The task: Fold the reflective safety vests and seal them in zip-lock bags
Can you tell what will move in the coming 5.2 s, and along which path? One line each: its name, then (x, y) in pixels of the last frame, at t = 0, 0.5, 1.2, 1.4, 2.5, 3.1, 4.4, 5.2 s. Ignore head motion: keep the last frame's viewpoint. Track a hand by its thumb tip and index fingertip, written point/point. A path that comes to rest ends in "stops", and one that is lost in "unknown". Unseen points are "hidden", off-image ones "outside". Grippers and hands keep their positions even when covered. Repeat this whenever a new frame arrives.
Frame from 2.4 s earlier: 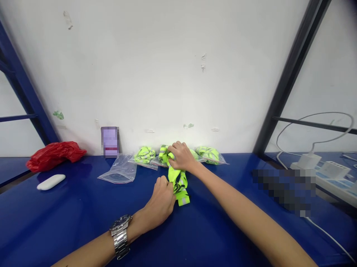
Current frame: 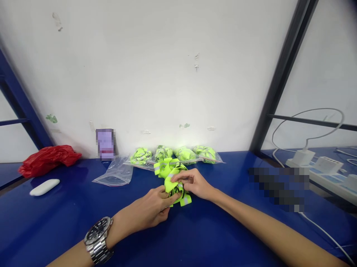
left hand: (166, 207)/(182, 199) (165, 203)/(177, 198) (172, 196)/(178, 184) (172, 190)/(173, 192) (173, 183)/(174, 189) (175, 194)/(176, 189) (178, 184)/(178, 176) (180, 198)/(179, 188)
right hand: (184, 187)/(171, 182) (182, 204)/(171, 188) (180, 194)/(177, 187) (180, 188)/(182, 197) (179, 205)/(176, 191) (178, 200)/(178, 186) (181, 184)/(182, 189) (182, 184)/(182, 185)

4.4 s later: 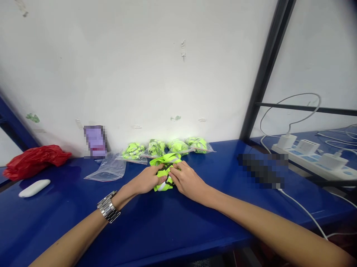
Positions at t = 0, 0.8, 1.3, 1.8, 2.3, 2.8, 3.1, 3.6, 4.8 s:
neon yellow reflective safety vest: (166, 169) (167, 166) (167, 166) (168, 175) (165, 181) (166, 175) (166, 172) (164, 183) (167, 175)
left hand: (168, 174)/(169, 167) (171, 187)/(170, 178) (169, 183)/(171, 170) (166, 176)/(172, 168) (160, 171)/(162, 172) (158, 172)/(163, 167) (165, 191)/(169, 169) (169, 180)/(166, 165) (163, 185)/(168, 169)
right hand: (171, 174)/(172, 179) (172, 174)/(172, 176) (172, 179)/(169, 172) (168, 175)/(167, 171) (164, 170)/(168, 168) (166, 191)/(165, 177) (166, 184)/(165, 176) (167, 170)/(170, 174) (165, 178)/(163, 167)

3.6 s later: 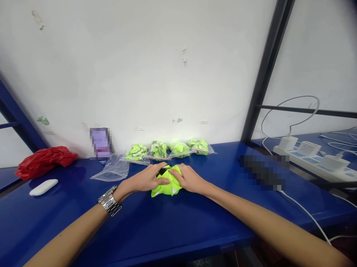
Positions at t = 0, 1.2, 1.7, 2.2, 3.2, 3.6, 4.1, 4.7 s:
neon yellow reflective safety vest: (167, 182) (170, 176) (173, 173) (178, 165) (175, 169) (172, 166) (174, 171) (173, 167)
left hand: (171, 180)/(169, 166) (166, 185)/(170, 170) (163, 183)/(171, 172) (169, 175)/(173, 162) (165, 178)/(172, 165) (161, 173)/(169, 163) (171, 184)/(171, 165) (170, 175)/(170, 164)
right hand: (170, 170)/(172, 175) (168, 177)/(166, 168) (169, 178)/(167, 158) (176, 173)/(177, 154) (173, 177)/(173, 161) stops

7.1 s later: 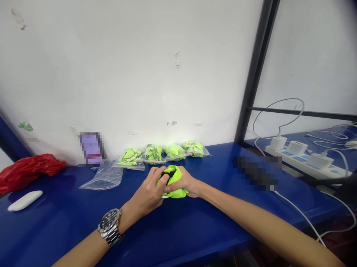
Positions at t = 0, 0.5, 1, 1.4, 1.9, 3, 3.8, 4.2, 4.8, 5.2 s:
neon yellow reflective safety vest: (175, 182) (174, 181) (171, 188) (168, 186) (168, 181) (172, 178) (168, 186) (167, 182) (172, 186) (170, 183)
clear zip-lock bag: (104, 177) (104, 177) (104, 177) (104, 177) (106, 176) (125, 194) (125, 194) (133, 182) (137, 178) (139, 183)
left hand: (161, 185)/(171, 178) (163, 184)/(172, 173) (166, 204)/(172, 183) (163, 202)/(171, 182) (99, 183)/(101, 174) (156, 200)/(152, 160) (156, 199)/(158, 171) (157, 188)/(153, 175) (167, 189)/(165, 192) (158, 197)/(166, 167)
right hand: (166, 193)/(163, 177) (166, 190)/(163, 172) (163, 196)/(160, 176) (159, 190)/(163, 176) (164, 183)/(168, 172) (167, 180)/(169, 169) (160, 192)/(164, 178) (161, 185)/(166, 173) (164, 187)/(162, 179) (166, 184)/(169, 169)

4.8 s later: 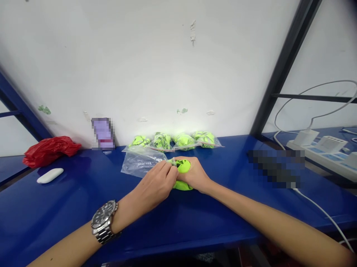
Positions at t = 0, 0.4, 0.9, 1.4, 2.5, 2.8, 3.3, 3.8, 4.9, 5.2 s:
neon yellow reflective safety vest: (181, 174) (179, 171) (181, 171) (180, 168) (180, 166) (181, 168) (179, 175) (174, 175) (172, 165) (170, 165)
clear zip-lock bag: (146, 164) (147, 168) (151, 169) (152, 165) (151, 165) (151, 166) (147, 168) (150, 169) (170, 170) (169, 170)
left hand: (176, 177)/(174, 180) (166, 183)/(175, 155) (180, 178)/(184, 158) (173, 167)/(178, 152) (175, 169)/(177, 150) (176, 170)/(177, 150) (172, 172)/(177, 156) (177, 174)/(182, 155) (177, 179)/(172, 150) (179, 178)/(172, 148)
right hand: (173, 175)/(171, 167) (176, 173)/(178, 157) (173, 170)/(179, 161) (175, 167)/(182, 158) (177, 165)/(176, 156) (176, 165)/(179, 160) (174, 178)/(174, 178) (175, 173)/(174, 176) (180, 165)/(175, 173) (172, 169)/(178, 155)

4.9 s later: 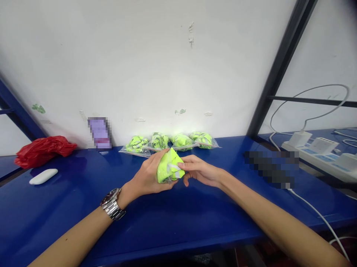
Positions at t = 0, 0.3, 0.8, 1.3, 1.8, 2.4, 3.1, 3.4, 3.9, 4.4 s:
neon yellow reflective safety vest: (170, 166) (168, 166) (177, 167) (180, 167) (185, 162) (185, 165) (183, 169) (181, 170) (181, 171) (178, 174)
clear zip-lock bag: (167, 171) (166, 170) (178, 173) (181, 173) (185, 170) (185, 173) (184, 179) (182, 181) (181, 184) (178, 185)
left hand: (174, 179)/(170, 151) (176, 179)/(169, 149) (179, 182)/(167, 151) (161, 160)/(168, 161) (153, 152)/(158, 156) (164, 162)/(174, 166) (162, 162)/(170, 170) (168, 159)/(175, 163) (168, 166)/(170, 175) (173, 165)/(178, 166)
right hand: (177, 166)/(172, 174) (169, 169)/(176, 156) (176, 157)/(180, 156) (173, 165)/(178, 155) (180, 151)/(191, 150) (177, 158)/(182, 150) (174, 158)/(189, 154) (175, 154)/(187, 155) (176, 165)/(187, 156) (178, 174)/(184, 159)

